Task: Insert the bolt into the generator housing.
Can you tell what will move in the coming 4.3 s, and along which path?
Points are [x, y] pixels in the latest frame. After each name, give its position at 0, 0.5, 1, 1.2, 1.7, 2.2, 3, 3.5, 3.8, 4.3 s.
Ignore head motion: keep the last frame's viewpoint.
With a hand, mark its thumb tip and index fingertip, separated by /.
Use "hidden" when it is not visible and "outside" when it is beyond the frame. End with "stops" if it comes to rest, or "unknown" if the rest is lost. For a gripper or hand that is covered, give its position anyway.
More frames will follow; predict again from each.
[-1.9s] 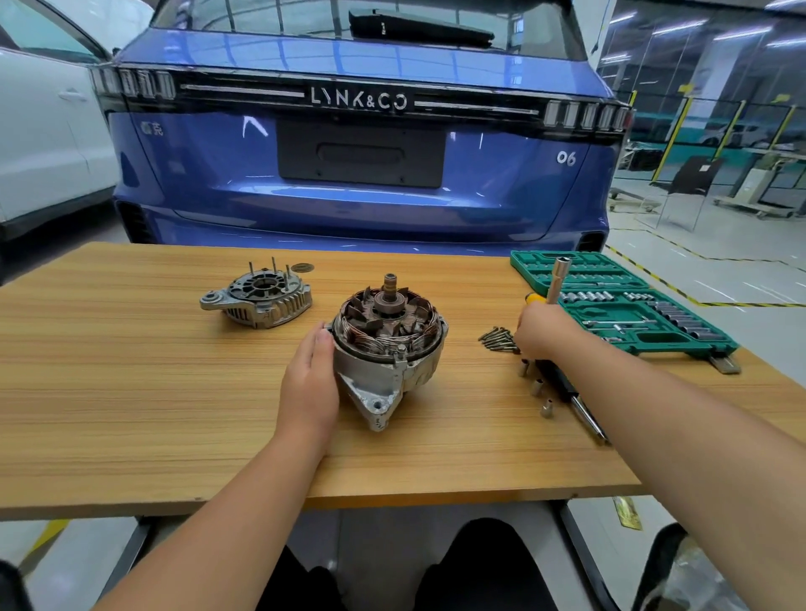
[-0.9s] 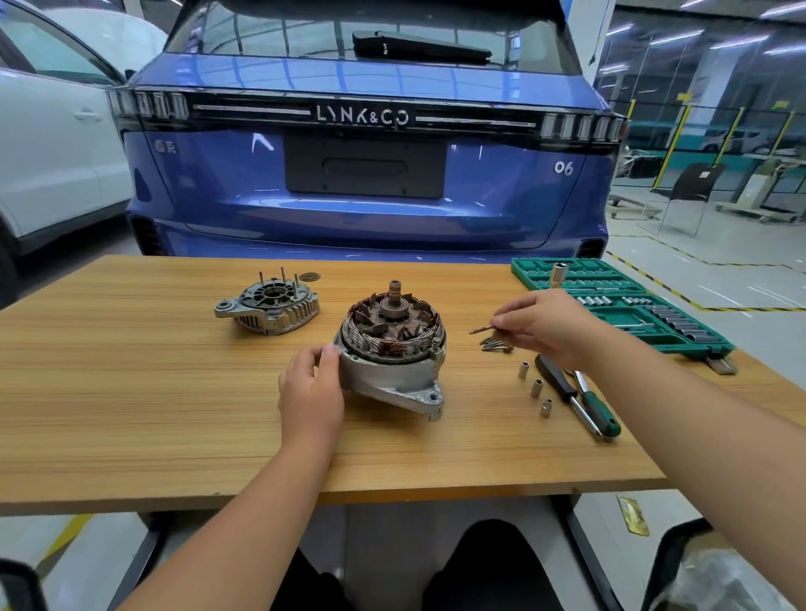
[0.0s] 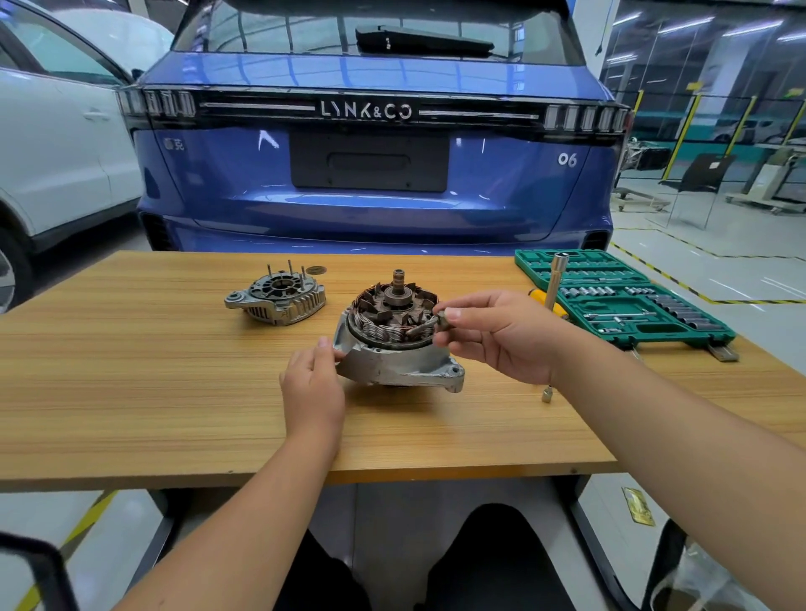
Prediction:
long steel bolt: [426, 324] [387, 330] [370, 338] [369, 339] [377, 341] [382, 342] [435, 312] stops
long steel bolt: hidden hidden hidden hidden hidden hidden hidden [500, 329] [482, 323] [452, 287]
left hand: [317, 338]/[344, 355] [381, 351]/[341, 318] [402, 367]/[350, 312] [403, 365]/[350, 311] [399, 367]/[348, 313] [393, 359]/[350, 312] [339, 332]/[339, 325] [331, 332]/[342, 335] [346, 334]/[345, 315] [367, 341]/[351, 317]
right hand: [446, 319]/[432, 313] [395, 316]/[401, 322] [387, 338]/[376, 325] [391, 348]/[380, 322] [407, 334]/[391, 324] [409, 340]/[387, 326] [516, 329]/[514, 332] [517, 335]/[516, 334] [494, 320]/[488, 320] [466, 277]/[460, 273]

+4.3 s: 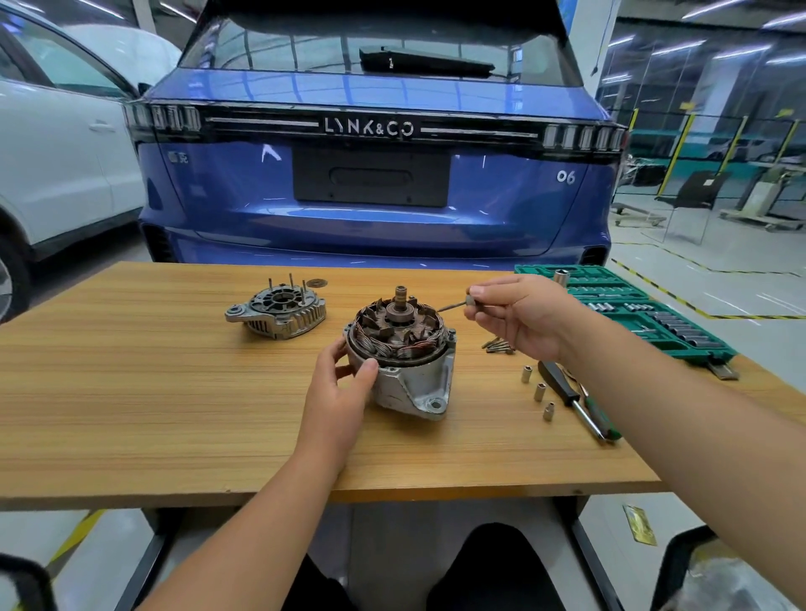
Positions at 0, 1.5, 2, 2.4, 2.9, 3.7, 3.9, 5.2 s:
long steel bolt: [455, 305] [399, 350] [398, 358] [406, 358] [406, 358] [406, 358] [406, 358] hidden
long steel bolt: hidden hidden hidden hidden [502, 344] [480, 310] [464, 298] [398, 346]
left hand: [369, 358]/[353, 333] [405, 387]/[344, 330] [403, 385]/[347, 330] [350, 345]/[320, 327] [337, 343]/[350, 339] [385, 360]/[346, 320] [387, 362]/[347, 321] [397, 376]/[343, 321]
right hand: [469, 294]/[463, 291] [406, 343]/[391, 330] [402, 348]/[391, 345] [515, 316]/[503, 319] [519, 344]/[514, 345] [488, 314]/[483, 310] [475, 302]/[472, 295] [407, 334]/[391, 325]

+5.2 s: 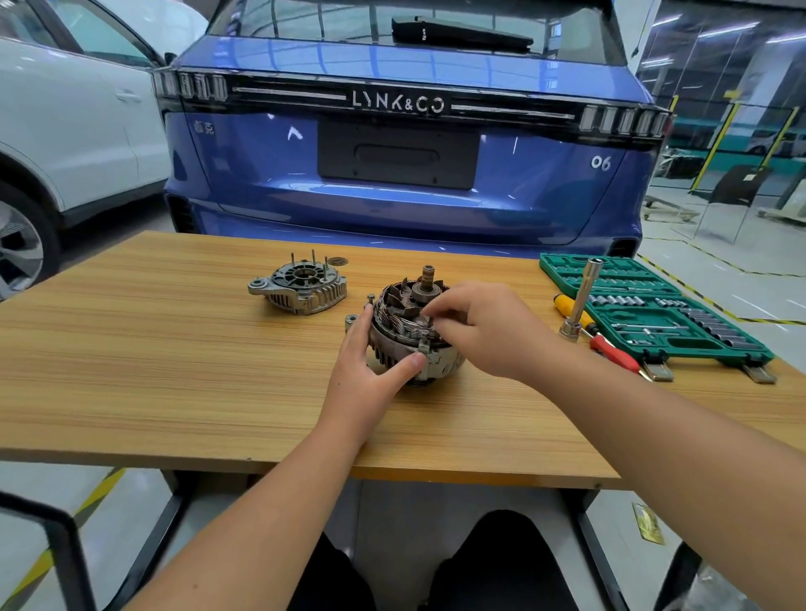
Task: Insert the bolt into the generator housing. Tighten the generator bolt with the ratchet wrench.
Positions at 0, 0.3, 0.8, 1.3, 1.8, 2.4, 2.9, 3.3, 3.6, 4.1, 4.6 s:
black-handled socket driver: [597, 375] [597, 375] [597, 375] [597, 375] [597, 375] [597, 375] [597, 375] [597, 375] [676, 374] [697, 353] [709, 346]
left hand: [422, 356]/[368, 298] [424, 356]/[370, 298] [422, 353]/[370, 299] [425, 356]/[371, 298] [431, 350]/[374, 300] [435, 354]/[368, 301] [440, 360]/[365, 310] [537, 396]/[526, 371] [589, 397]/[572, 378] [576, 392]/[569, 391] [585, 414]/[568, 405]
right hand: [434, 315]/[417, 305] [423, 335]/[413, 327] [421, 336]/[412, 325] [439, 335]/[420, 325] [444, 333]/[421, 327] [472, 315]/[456, 305] [578, 307]/[567, 307] [590, 370]/[593, 373] [579, 370]/[592, 370] [579, 354]/[593, 348] [592, 334]/[604, 324]

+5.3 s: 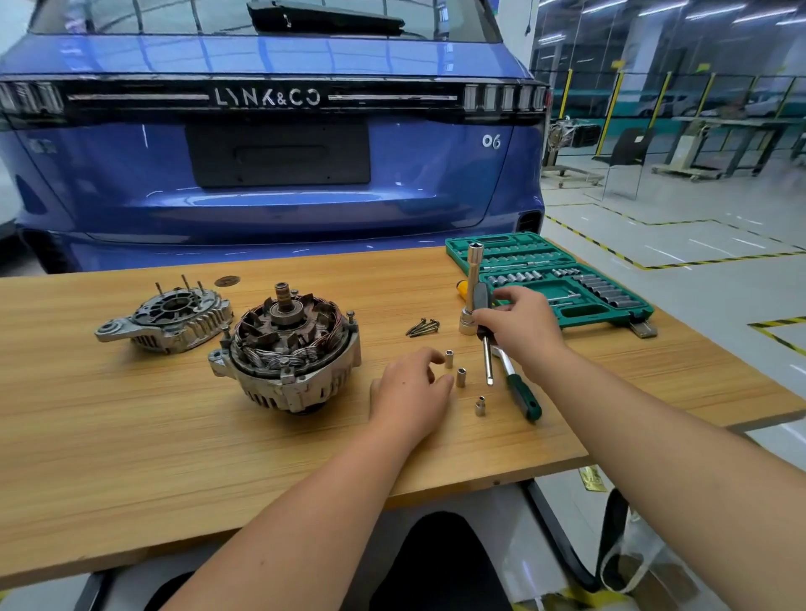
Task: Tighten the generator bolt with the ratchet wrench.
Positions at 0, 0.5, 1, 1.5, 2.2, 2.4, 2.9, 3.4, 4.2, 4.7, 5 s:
black-handled socket driver: [484, 328] [477, 314] [465, 295] [445, 309] [450, 299] [447, 302] [455, 303] [447, 305] [431, 338] [420, 353] [406, 356]
green-handled ratchet wrench: [514, 380] [514, 380] [514, 380] [514, 380] [514, 380] [514, 380] [514, 380] [514, 380] [514, 380] [521, 356] [503, 321]
left hand: [451, 367]/[445, 352] [436, 365]/[435, 353] [451, 351]/[440, 341] [451, 354]/[443, 363] [448, 358]/[439, 367] [450, 358]/[441, 366] [451, 358]/[443, 360] [451, 359]/[441, 365] [436, 368]/[427, 387] [427, 385]/[418, 403] [418, 385]/[405, 401]
right hand: [472, 314]/[491, 290] [473, 297]/[504, 270] [460, 285]/[479, 237] [433, 312]/[439, 265] [443, 292]/[451, 243] [437, 298]/[441, 249] [452, 292]/[461, 251] [436, 299]/[441, 257] [470, 281]/[475, 305] [499, 341]/[506, 332] [451, 301]/[439, 265]

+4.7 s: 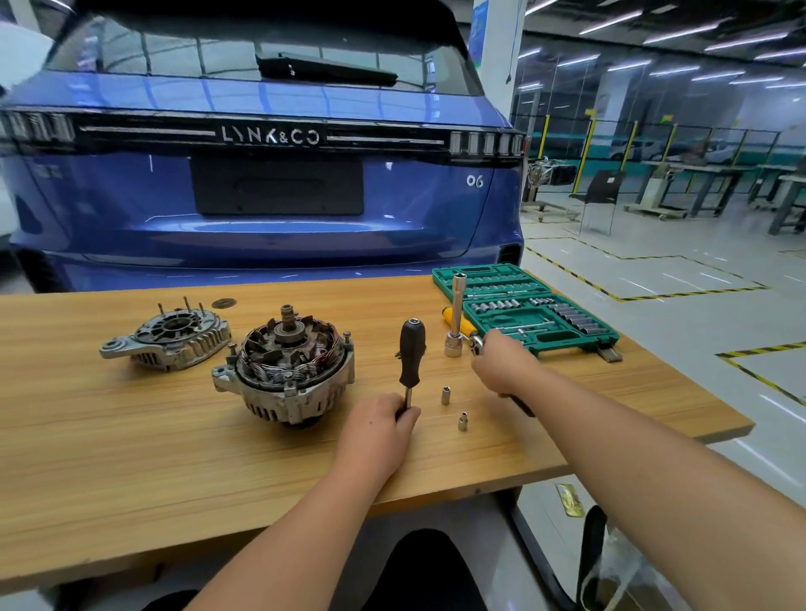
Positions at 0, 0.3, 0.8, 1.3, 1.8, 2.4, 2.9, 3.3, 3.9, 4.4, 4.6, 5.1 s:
black-handled socket driver: [411, 368] [399, 367] [392, 372] [387, 373] [389, 374] [390, 376] [391, 374] [377, 371] [304, 266] [298, 285] stops
green-handled ratchet wrench: [500, 373] [483, 339] [454, 344] [435, 353] [451, 360] [438, 354] [460, 336] [422, 303] [292, 141] [257, 168] [269, 179] [264, 186]
small steel socket: hidden hidden hidden hidden hidden hidden hidden [368, 434] [295, 351] [296, 365] stops
left hand: [416, 400]/[407, 417] [408, 400]/[396, 415] [401, 410]/[387, 427] [399, 410]/[387, 428] [399, 409]/[385, 432] [399, 409]/[387, 429] [398, 411]/[387, 430] [379, 404]/[369, 410] [312, 404]/[281, 333] [316, 405]/[280, 336] [320, 402]/[280, 335] [319, 376]/[313, 344]
right hand: [481, 360]/[488, 352] [438, 322]/[428, 291] [413, 325]/[387, 304] [406, 332]/[375, 311] [393, 316]/[380, 313] [411, 307]/[403, 325] [414, 310]/[400, 317] [371, 291]/[359, 317] [298, 161]/[281, 189] [284, 181]/[269, 212] [285, 182]/[269, 214] [271, 184]/[254, 201]

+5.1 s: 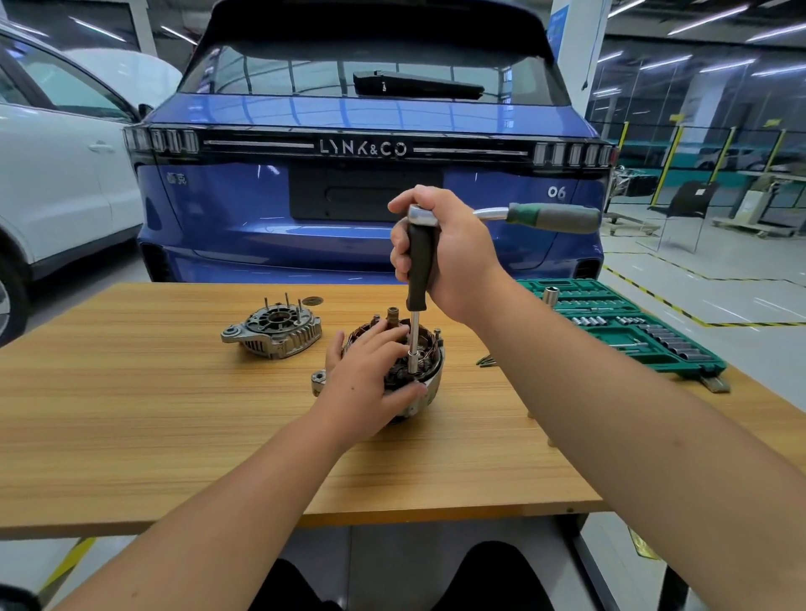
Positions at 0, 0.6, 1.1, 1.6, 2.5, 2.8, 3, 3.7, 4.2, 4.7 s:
generator housing with exposed rotor: [403, 365] [402, 368] [400, 365] [402, 367] [401, 368] [398, 365] [401, 367] [384, 368] stops
black-handled socket driver: [417, 292] [418, 303] [418, 297] [422, 289] [433, 298] [474, 289] [489, 299] [568, 366] [598, 422] [612, 442]
green-handled ratchet wrench: [504, 214] [392, 240] [365, 200] [492, 205] [381, 204] [456, 187] [528, 192] [674, 320] [637, 339] [570, 357]
small steel socket: [413, 364] [414, 366] [417, 365] [416, 364] [420, 365] [448, 355] [438, 368] hidden hidden [525, 421]
left hand: [421, 378]/[415, 347] [423, 381]/[422, 350] [424, 380]/[420, 349] [423, 379]/[417, 347] [425, 379]/[417, 346] [424, 378]/[416, 343] [439, 381]/[421, 345] [541, 393]/[527, 425] [520, 402]/[514, 417] [536, 421]/[525, 414]
right hand: [410, 200]/[390, 215] [383, 213]/[385, 217] [383, 204]/[399, 229] [426, 193]/[401, 202] [418, 218]/[404, 217] [476, 203]/[460, 206] [510, 219]/[500, 217] [619, 292]/[600, 306] [573, 336]/[571, 351] [535, 406]/[528, 400]

